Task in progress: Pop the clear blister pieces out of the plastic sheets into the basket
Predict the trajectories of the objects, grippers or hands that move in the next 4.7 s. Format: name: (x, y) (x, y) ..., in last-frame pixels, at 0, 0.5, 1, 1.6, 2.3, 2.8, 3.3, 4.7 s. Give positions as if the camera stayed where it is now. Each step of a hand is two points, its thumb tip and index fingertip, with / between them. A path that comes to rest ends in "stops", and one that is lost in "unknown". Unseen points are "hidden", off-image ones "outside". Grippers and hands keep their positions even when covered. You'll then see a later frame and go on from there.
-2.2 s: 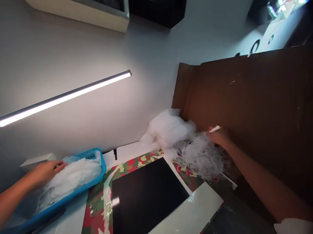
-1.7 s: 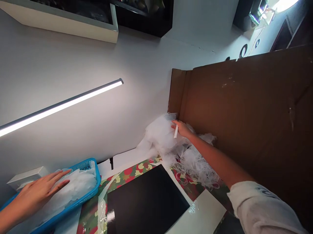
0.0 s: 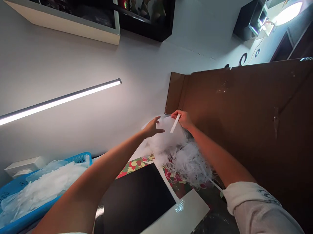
white pen-like tool: (175, 124) (192, 165) (167, 192) (169, 184) (159, 199) (200, 205) (183, 214) (185, 199)
translucent sheet of blister pieces: (165, 130) (143, 182) (130, 211) (130, 202) (129, 189) (129, 211) (130, 214) outside
left hand: (164, 131)/(161, 120) (151, 123)/(147, 125) (94, 231)/(99, 214) (80, 205)/(78, 211) (102, 209)/(108, 191) outside outside outside
right hand: (171, 116)/(172, 118) (174, 161)/(173, 160) (157, 186)/(157, 184) (156, 173)/(159, 180) (153, 190)/(149, 178) (180, 184)/(177, 192) (169, 208)/(176, 207) (175, 194)/(162, 203)

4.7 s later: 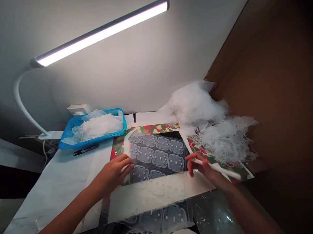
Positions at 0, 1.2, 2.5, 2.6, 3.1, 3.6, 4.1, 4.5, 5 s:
white pen-like tool: (215, 168) (194, 156) (194, 136) (196, 136) (180, 151) (181, 154) (206, 138) (187, 134) (189, 132)
translucent sheet of blister pieces: (156, 174) (157, 165) (156, 162) (155, 162) (154, 171) stops
clear blister piece: hidden hidden hidden hidden (166, 144) (166, 144) (180, 136) (168, 148) (158, 149)
left hand: (133, 167)/(133, 169) (171, 169)/(176, 156) (176, 147)/(176, 149) (174, 150)/(175, 154) (159, 160)/(163, 152) (159, 161)/(163, 153) (162, 152)/(161, 152) (168, 145)/(168, 145) (155, 143)/(159, 146)
right hand: (205, 161)/(186, 163) (180, 154)/(182, 157) (180, 140)/(187, 142) (184, 138)/(190, 141) (170, 150)/(170, 152) (169, 152)/(169, 156) (190, 133)/(193, 139) (175, 137)/(178, 140) (176, 134)/(180, 137)

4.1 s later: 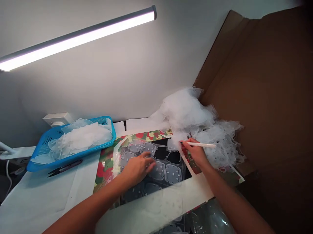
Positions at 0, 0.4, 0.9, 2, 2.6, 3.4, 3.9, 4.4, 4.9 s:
white pen-like tool: (200, 144) (181, 141) (182, 139) (158, 161) (171, 142) (161, 136) (144, 147) (142, 156) (169, 140)
clear blister piece: (174, 144) (162, 158) (152, 160) hidden hidden hidden hidden hidden hidden
clear blister piece: (148, 149) (148, 149) (148, 149) (142, 149) (144, 155) (121, 163) hidden hidden hidden
clear blister piece: hidden hidden hidden hidden hidden (136, 147) (136, 147) (136, 147) (148, 140)
left hand: (156, 162)/(155, 162) (162, 154)/(162, 153) (148, 153)/(152, 156) (134, 167)/(144, 160) (149, 149)/(146, 152) (127, 151)/(125, 156) (123, 161)/(132, 154) (124, 162)/(133, 153) (129, 146)/(134, 151)
right hand: (184, 140)/(187, 146) (169, 145)/(173, 148) (170, 142)/(174, 144) (151, 151)/(148, 153) (154, 145)/(159, 149) (151, 138)/(153, 140) (135, 150)/(138, 153) (135, 152)/(134, 155) (153, 138)/(156, 142)

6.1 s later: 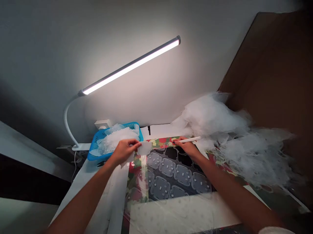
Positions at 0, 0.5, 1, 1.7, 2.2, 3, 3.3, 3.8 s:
white pen-like tool: (188, 140) (202, 149) (211, 163) (217, 165) (217, 165) (221, 148) (218, 173) (219, 181)
clear blister piece: (144, 148) hidden hidden (163, 157) (134, 133) hidden hidden hidden
left hand: (141, 143)/(139, 149) (111, 128)/(110, 131) (128, 134)/(127, 132) (163, 155)/(162, 154) (133, 128)/(133, 126) (167, 156)/(171, 150) (185, 184)/(194, 176) (184, 188)/(193, 176)
right hand: (174, 141)/(178, 144) (185, 148)/(188, 152) (191, 157)/(193, 162) (194, 157)/(194, 160) (195, 156)/(197, 160) (202, 143)/(204, 147) (200, 175)/(204, 177) (200, 176)/(202, 180)

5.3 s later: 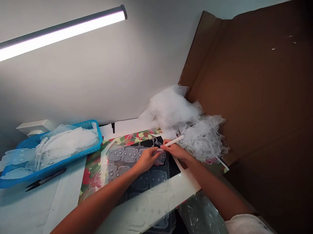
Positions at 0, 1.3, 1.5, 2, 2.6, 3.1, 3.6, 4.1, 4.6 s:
white pen-like tool: (174, 141) (172, 140) (178, 136) (173, 148) (161, 160) (159, 163) (174, 143) (168, 145) (160, 140)
clear blister piece: (159, 157) (152, 162) (145, 158) (136, 167) hidden hidden hidden hidden hidden
clear blister piece: (144, 156) (144, 156) (144, 156) (144, 156) (144, 156) (144, 156) (154, 145) (142, 160) (143, 158)
left hand: (164, 152)/(164, 154) (148, 162)/(154, 165) (136, 160)/(142, 158) (134, 163)/(135, 162) (141, 181)/(146, 167) (140, 181)/(145, 167) (141, 181)/(145, 167) (146, 155)/(145, 157) (144, 156)/(141, 162)
right hand: (161, 146)/(165, 148) (162, 146)/(168, 148) (165, 141)/(170, 144) (161, 148)/(164, 152) (148, 163)/(151, 166) (148, 164)/(151, 167) (161, 142)/(161, 145) (152, 149)/(155, 153) (149, 145)/(153, 148)

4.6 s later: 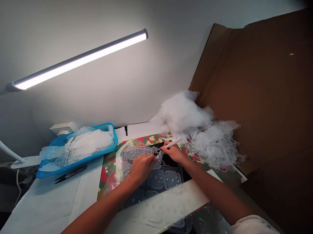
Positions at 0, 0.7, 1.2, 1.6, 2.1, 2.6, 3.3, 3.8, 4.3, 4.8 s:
white pen-like tool: (172, 144) (159, 159) (159, 163) (164, 155) (189, 142) (179, 149) (172, 142) (169, 148) (170, 147) (167, 150)
clear blister piece: (156, 161) hidden hidden hidden hidden (135, 168) (138, 170) (144, 172) (144, 173) hidden
clear blister piece: (143, 156) (143, 156) (143, 156) (143, 153) (165, 141) (148, 155) (149, 154) (148, 157) stops
left hand: (156, 159)/(153, 164) (142, 175)/(145, 164) (141, 176)/(145, 165) (141, 176)/(146, 165) (139, 176)/(143, 164) (147, 154)/(150, 154) (150, 157)/(151, 150) (152, 156)/(154, 155) (152, 157)/(154, 155) (128, 166)/(131, 158)
right hand: (161, 148)/(165, 151) (147, 162)/(149, 164) (148, 163)/(149, 166) (155, 150)/(154, 153) (174, 139)/(175, 143) (163, 147)/(165, 151) (157, 143)/(159, 147) (154, 151)/(156, 154) (156, 151)/(158, 155) (152, 152)/(155, 155)

